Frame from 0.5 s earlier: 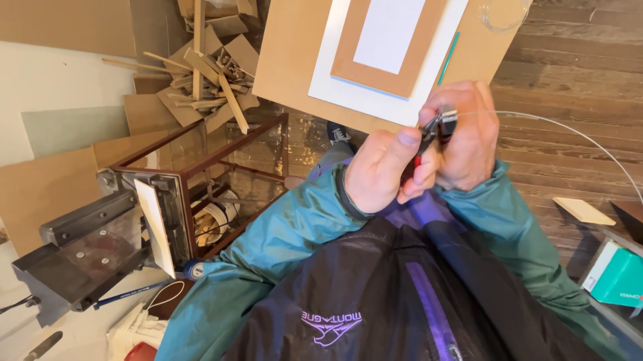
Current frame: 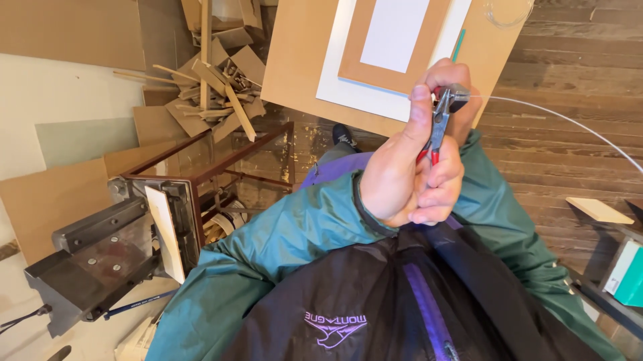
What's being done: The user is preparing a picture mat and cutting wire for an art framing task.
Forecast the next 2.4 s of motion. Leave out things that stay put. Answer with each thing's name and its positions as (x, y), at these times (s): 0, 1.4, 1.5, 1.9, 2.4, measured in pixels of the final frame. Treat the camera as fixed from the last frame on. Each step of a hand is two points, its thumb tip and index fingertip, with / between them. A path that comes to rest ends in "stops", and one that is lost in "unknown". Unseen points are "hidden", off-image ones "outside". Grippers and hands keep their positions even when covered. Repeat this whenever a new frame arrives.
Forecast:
red-handled pliers: (438, 125) (349, 88) (360, 90) (383, 86) (317, 93)
left hand: (412, 97)/(432, 181) (325, 79)/(360, 112) (334, 73)/(365, 108) (374, 76)/(372, 118) (313, 96)/(312, 94)

